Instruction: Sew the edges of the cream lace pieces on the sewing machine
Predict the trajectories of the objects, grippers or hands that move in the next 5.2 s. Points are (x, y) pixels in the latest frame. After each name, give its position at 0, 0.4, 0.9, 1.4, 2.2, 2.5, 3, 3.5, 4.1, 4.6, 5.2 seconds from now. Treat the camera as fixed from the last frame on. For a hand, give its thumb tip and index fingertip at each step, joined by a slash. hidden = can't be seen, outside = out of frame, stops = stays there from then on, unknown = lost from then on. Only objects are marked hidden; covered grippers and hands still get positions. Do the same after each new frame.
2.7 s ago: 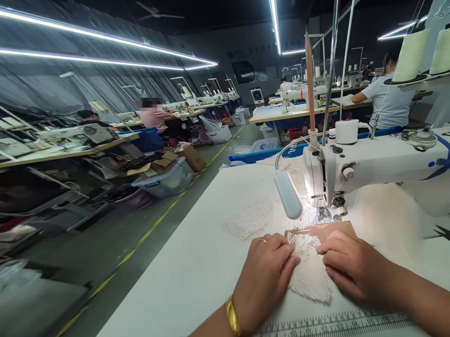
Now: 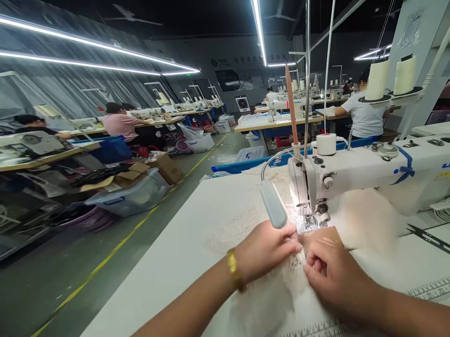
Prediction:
cream lace piece: (278, 286) (290, 269) (300, 259) (298, 257) (299, 256) (299, 256) (299, 256) (301, 250) (301, 246) (302, 236) (302, 234)
left hand: (300, 249)/(290, 259) (309, 240)/(298, 239) (296, 230)/(297, 235) (296, 239)/(300, 248) (298, 233)/(301, 235) (298, 235)/(307, 241) (303, 238)/(308, 238) (308, 248)/(305, 232) (305, 248)/(304, 230) (303, 243)/(305, 249) (301, 239)/(306, 249)
right hand: (311, 270)/(319, 277) (323, 247)/(323, 255) (332, 255)/(315, 261) (331, 254)/(310, 256) (330, 254)/(310, 256) (331, 254)/(310, 256) (331, 254)/(309, 255) (329, 251)/(310, 252) (328, 250)/(309, 253) (327, 249)/(314, 255) (323, 249)/(310, 254)

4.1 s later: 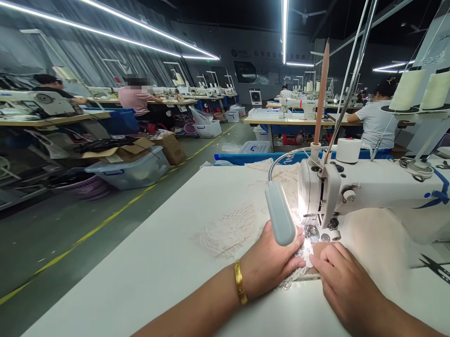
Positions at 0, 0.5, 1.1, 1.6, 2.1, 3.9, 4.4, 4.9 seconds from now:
cream lace piece: (300, 260) (303, 249) (304, 247) (303, 245) (302, 241) (287, 222) stops
cream lace piece: (228, 231) (228, 231) (228, 231) (228, 231) (228, 231) (228, 231) (230, 239) outside
left hand: (304, 263)/(305, 242) (303, 258)/(304, 265) (302, 253)/(306, 266) (302, 250)/(309, 261) (302, 249)/(306, 257) (231, 208)/(236, 205) (219, 241)/(218, 242) (272, 291)/(268, 293)
right hand: (331, 272)/(309, 271) (330, 270)/(314, 274) (325, 269)/(309, 272) (323, 267)/(316, 278) (321, 261)/(313, 267) (324, 270)/(315, 260) unknown

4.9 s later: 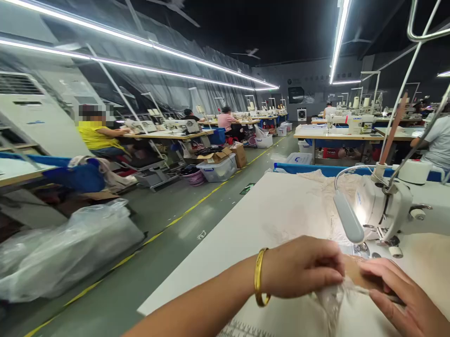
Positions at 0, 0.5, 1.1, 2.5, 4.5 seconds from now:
cream lace piece: (330, 301) (364, 301) (365, 295) (336, 275) (339, 269)
left hand: (336, 272)/(332, 273) (366, 268)/(356, 269) (368, 267)/(353, 269) (357, 260)/(345, 252) unknown
right hand: (373, 297)/(356, 271) (367, 276)/(367, 276) (370, 269)/(376, 279) (377, 276)/(376, 285) (382, 282)/(375, 295)

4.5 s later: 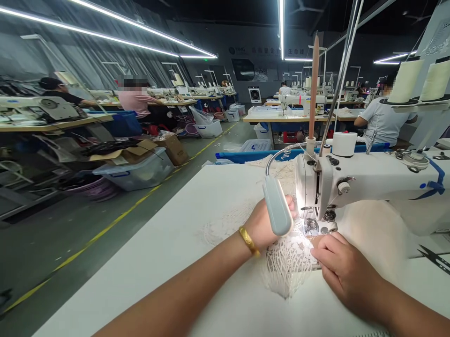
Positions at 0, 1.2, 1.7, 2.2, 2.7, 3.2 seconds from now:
cream lace piece: (288, 262) (298, 256) (298, 253) (304, 244) (303, 240) (301, 236)
right hand: (329, 260)/(321, 275) (324, 259)/(317, 272) (323, 259)/(315, 270) (320, 258)/(310, 260) (320, 254)/(308, 250) (320, 253)/(314, 261)

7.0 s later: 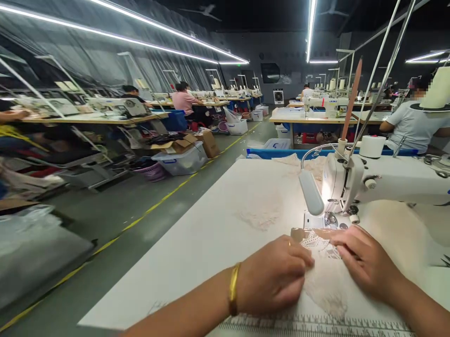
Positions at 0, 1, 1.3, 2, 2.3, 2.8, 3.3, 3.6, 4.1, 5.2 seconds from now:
cream lace piece: (323, 273) (339, 278) (320, 274) (326, 271) (326, 269) (328, 274) (303, 257) (306, 257) (314, 247) (317, 244)
right hand: (342, 246)/(331, 247) (335, 259)/(332, 264) (338, 259)/(328, 257) (332, 248)/(337, 252) (333, 243)/(339, 249) (334, 258)/(343, 265) (335, 255)/(342, 263) (339, 247)/(346, 257) (348, 256)/(331, 258) (344, 249)/(329, 250)

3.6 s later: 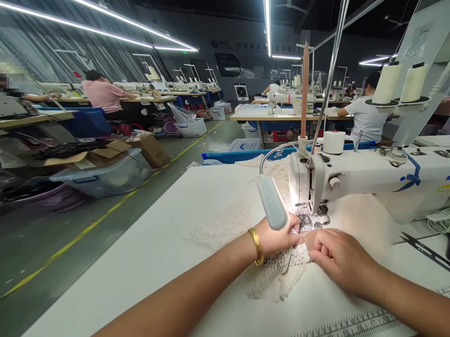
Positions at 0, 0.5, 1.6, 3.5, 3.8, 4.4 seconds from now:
cream lace piece: (281, 271) (288, 258) (293, 253) (297, 239) (298, 237) (297, 232)
left hand: (301, 242)/(293, 240) (288, 222)/(289, 229) (297, 241)/(299, 233) (295, 240)/(296, 252) (295, 240)/(300, 253) (295, 238)/(300, 247)
right hand: (315, 251)/(323, 261) (324, 258)/(307, 265) (320, 252)/(305, 257) (317, 252)/(309, 265) (317, 251)/(309, 264) (314, 245)/(307, 255)

